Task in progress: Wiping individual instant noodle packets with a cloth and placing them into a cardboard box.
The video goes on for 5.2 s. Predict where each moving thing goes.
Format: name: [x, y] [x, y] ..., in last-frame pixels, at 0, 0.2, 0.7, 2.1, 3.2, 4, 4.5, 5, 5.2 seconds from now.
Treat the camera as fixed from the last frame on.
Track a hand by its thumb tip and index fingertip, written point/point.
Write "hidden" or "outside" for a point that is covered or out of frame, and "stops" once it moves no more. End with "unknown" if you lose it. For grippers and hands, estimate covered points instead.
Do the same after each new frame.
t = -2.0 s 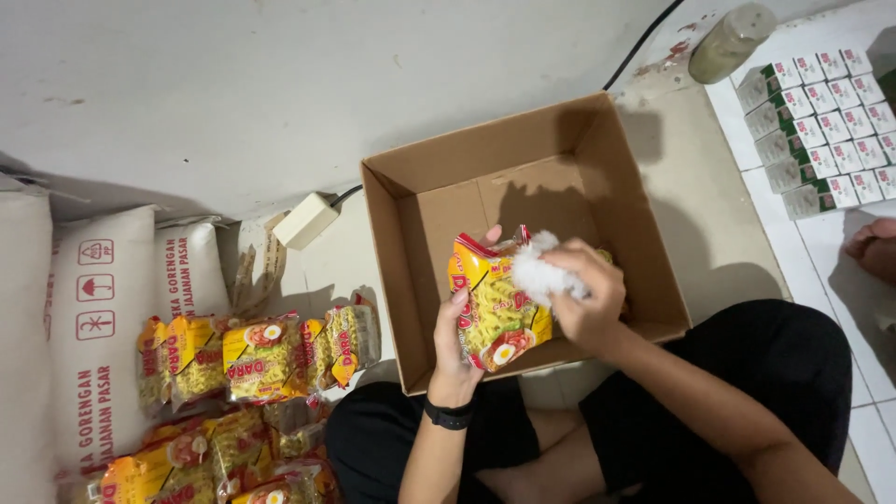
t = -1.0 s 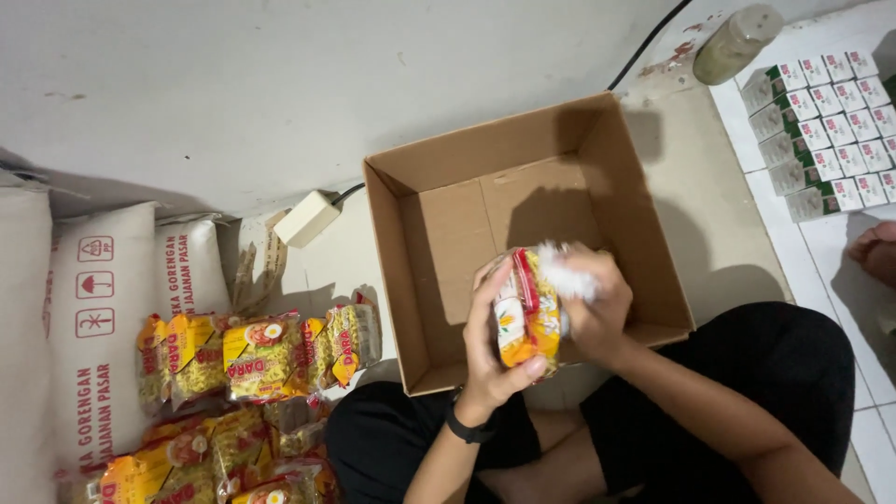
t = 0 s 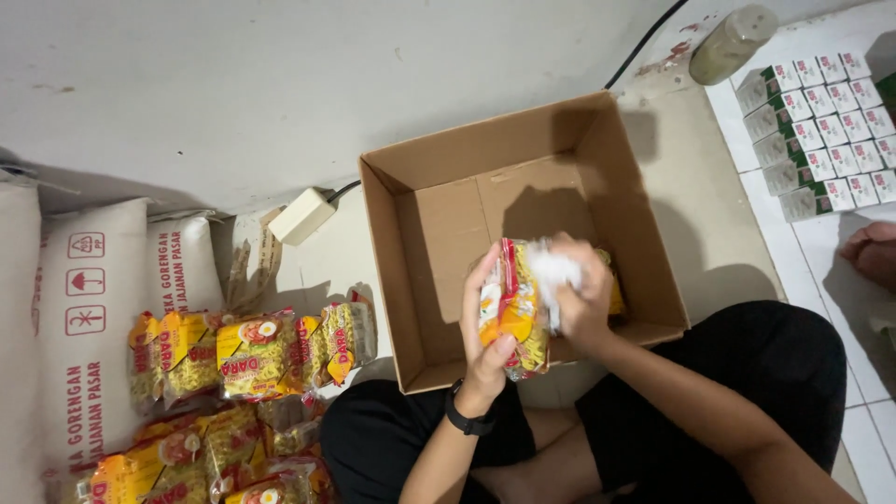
yellow instant noodle packet: [515, 307] [513, 310] [517, 308] [511, 306] [503, 308] [463, 302] [460, 306] [452, 301] [459, 299]
white fluffy cloth: [553, 276] [557, 283] [555, 271] [554, 299] [548, 295] [514, 315] [513, 313] [516, 310] [518, 345]
left hand: [507, 337]/[488, 247] [499, 342]/[482, 247] [525, 346]/[501, 251] [516, 341]/[509, 247] [492, 328]/[493, 242] [417, 304]/[449, 233] [415, 301]/[446, 234] [395, 311]/[422, 235] [400, 304]/[432, 237]
right hand: [552, 278]/[547, 251] [546, 290]/[551, 265] [553, 277]/[562, 269] [553, 306]/[566, 288] [548, 302]/[554, 284] [511, 337]/[507, 323] [513, 326]/[513, 315] [512, 331]/[517, 320] [511, 374]/[503, 367]

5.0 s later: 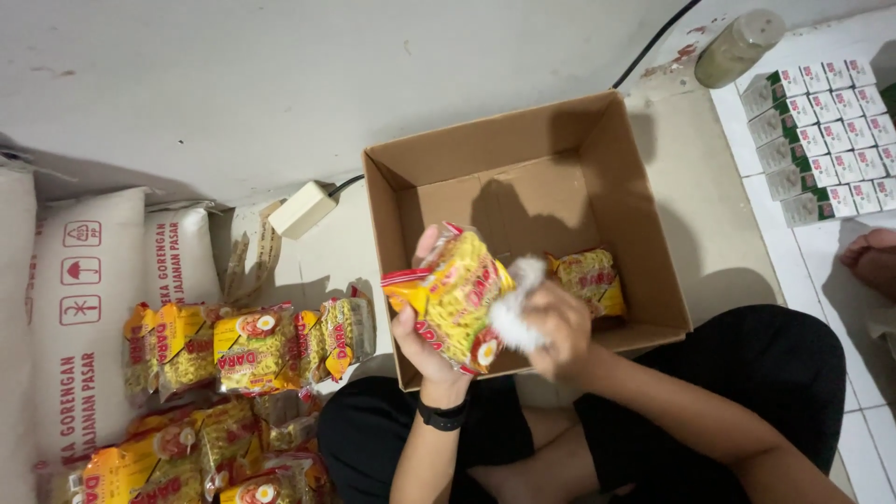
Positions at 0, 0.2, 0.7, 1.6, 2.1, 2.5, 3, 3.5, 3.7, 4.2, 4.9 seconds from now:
yellow instant noodle packet: [454, 298] [461, 297] [455, 302] [447, 306] [431, 304] [444, 308] [452, 305] [459, 303] [486, 307] [473, 309] [460, 304]
white fluffy cloth: [517, 308] [518, 344] [518, 323] [512, 313] [503, 314] [513, 322] [506, 342] [508, 344] [517, 339] [519, 333] [507, 349]
left hand: [397, 308]/[424, 232] [401, 301]/[433, 233] [395, 325]/[416, 247] [400, 341]/[403, 259] [382, 348]/[380, 263] [401, 353]/[397, 260] [408, 333]/[417, 250] [420, 329]/[429, 248] [462, 332]/[474, 250] [440, 336]/[452, 250] [414, 321]/[439, 243]
right hand: [512, 329]/[518, 318] [512, 372]/[504, 365] [533, 354]/[511, 329] [531, 311]/[507, 294] [515, 332]/[503, 318] [521, 331]/[509, 309] [519, 361]/[505, 335] [518, 357]/[505, 332] [521, 350]/[516, 324] [528, 347]/[522, 311] [517, 362]/[504, 346]

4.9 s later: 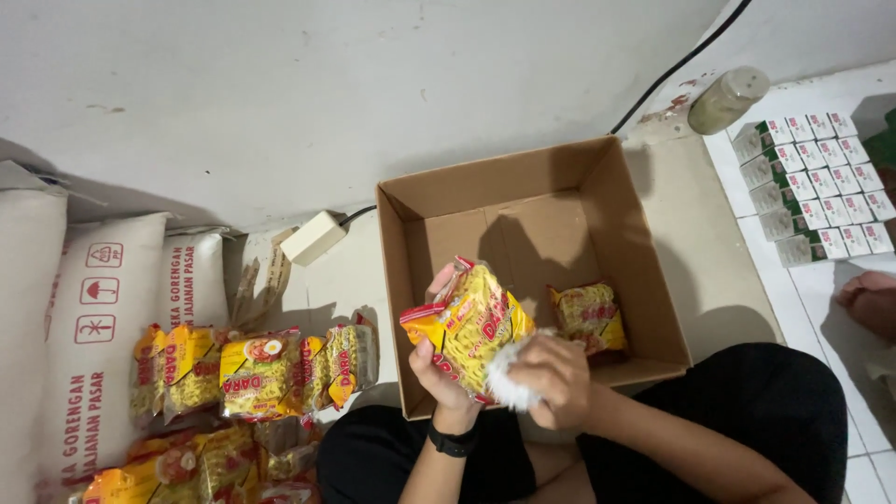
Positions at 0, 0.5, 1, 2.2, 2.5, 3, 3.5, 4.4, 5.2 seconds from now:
yellow instant noodle packet: [470, 328] [470, 325] [479, 319] [521, 337] [526, 347] [525, 351] [530, 348] [539, 378] [541, 380]
white fluffy cloth: [514, 375] [514, 378] [514, 379] [543, 342] [562, 331] [562, 325] [567, 321] [564, 372] [582, 386]
left hand: [427, 342]/[452, 269] [410, 331]/[446, 264] [429, 316]/[453, 274] [515, 293]/[520, 274] [517, 313]/[537, 270] [527, 337]/[543, 280] [554, 403]/[533, 289] [550, 437]/[528, 335] [556, 435]/[534, 341]
right hand: [523, 389]/[511, 372] [522, 400]/[501, 382] [525, 419]/[498, 390] [546, 362]/[530, 332] [554, 351]/[547, 324] [574, 336]/[550, 304] [571, 348]/[558, 325] [571, 378]/[560, 383] [596, 394]/[582, 383]

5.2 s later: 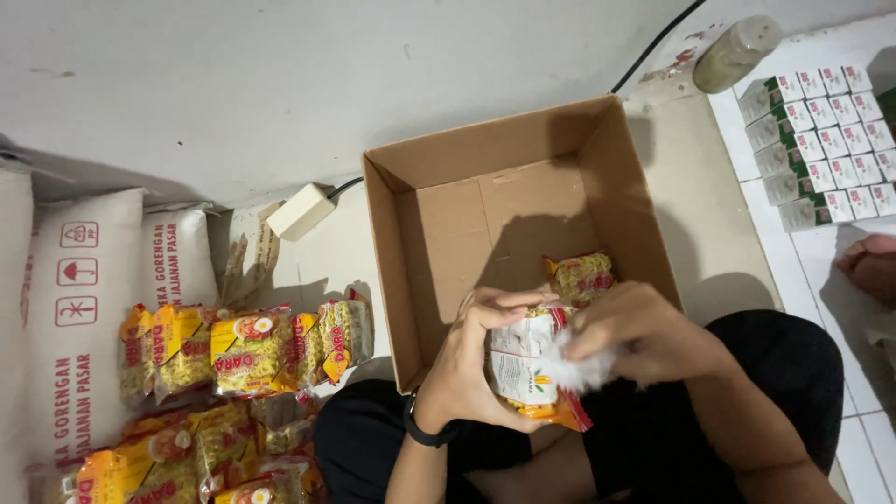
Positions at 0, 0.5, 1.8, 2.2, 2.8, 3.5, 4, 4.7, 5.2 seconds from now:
yellow instant noodle packet: [532, 360] [546, 353] [549, 346] [553, 353] [547, 356] [549, 355] [556, 356] [458, 322] [515, 335]
white fluffy cloth: [575, 364] [569, 338] [575, 321] [572, 310] [579, 337] [587, 366] [575, 324] [518, 398] [502, 398]
left hand: [548, 414]/[524, 321] [559, 407]/[527, 322] [571, 394]/[531, 318] [565, 406]/[524, 285] [558, 404]/[521, 284] [552, 414]/[525, 296] [574, 404]/[539, 294] [500, 354]/[413, 320] [498, 311]/[479, 321]
right hand: [590, 371]/[575, 361] [575, 355]/[562, 331] [597, 330]/[580, 322] [589, 325]/[576, 308] [600, 352]/[577, 340] [601, 389]/[578, 376] [594, 329]/[574, 312] [527, 409]/[512, 396] [509, 389]/[527, 296]

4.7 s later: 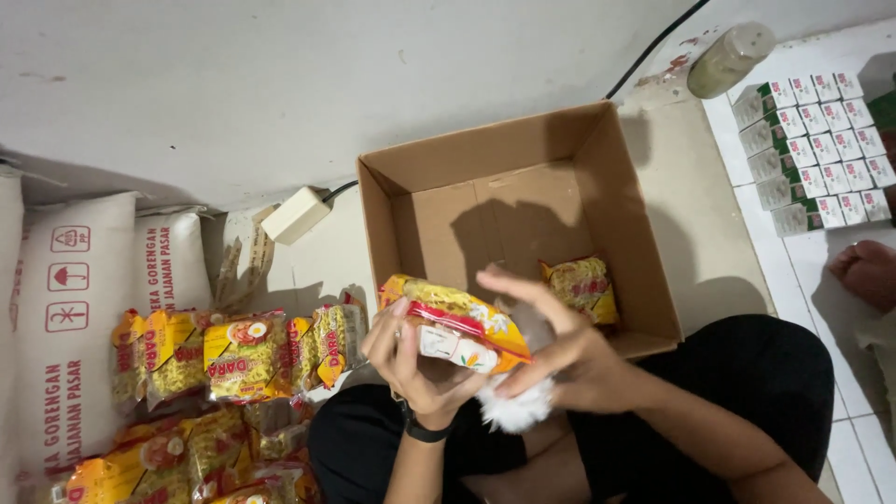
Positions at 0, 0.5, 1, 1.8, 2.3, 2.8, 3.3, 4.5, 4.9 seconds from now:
yellow instant noodle packet: [455, 325] [512, 337] [521, 335] [542, 340] [544, 335] [538, 328] stops
white fluffy cloth: [514, 400] [498, 400] [659, 361] [563, 336] [568, 309] [567, 331] [561, 351] [565, 347] [571, 311]
left hand: [497, 357]/[410, 322] [494, 314]/[475, 324] [540, 349]/[492, 302] [566, 359]/[532, 326] [544, 336]/[539, 329] [540, 335]/[537, 333] [551, 356]/[530, 330] [530, 332]/[537, 324] [537, 331]/[543, 322]
right hand: [523, 412]/[509, 399] [505, 391]/[523, 299] [755, 316]/[737, 279] [561, 348]/[546, 332] [586, 329]/[560, 296] [570, 337]/[554, 320] [571, 360]/[553, 346] [568, 361]/[555, 338] [580, 330]/[559, 302]

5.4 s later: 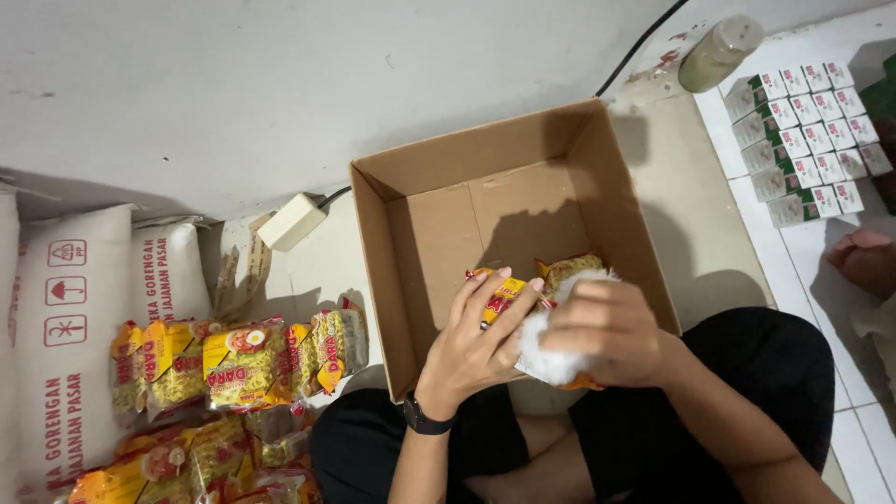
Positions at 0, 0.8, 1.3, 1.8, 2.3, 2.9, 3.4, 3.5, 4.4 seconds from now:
yellow instant noodle packet: [533, 328] [537, 330] [534, 330] [502, 307] [449, 276] [500, 271] [515, 290] [534, 296] [538, 335]
white fluffy cloth: [554, 344] [570, 312] [559, 321] [549, 317] [558, 307] [554, 315] [617, 243] [563, 329] [585, 291]
left hand: [545, 354]/[530, 322] [536, 329]/[540, 321] [546, 352]/[532, 320] [536, 333]/[495, 301] [500, 284]/[407, 267] [520, 315]/[451, 240] [525, 309]/[482, 276] [539, 303]/[504, 277] [546, 344]/[519, 307]
right hand: [570, 367]/[539, 345] [583, 328]/[562, 309] [576, 346]/[547, 320] [566, 358]/[542, 346] [576, 323]/[555, 296] [565, 320]/[555, 303] [638, 243]/[665, 219] [619, 267]/[641, 246] [595, 288]/[583, 283]

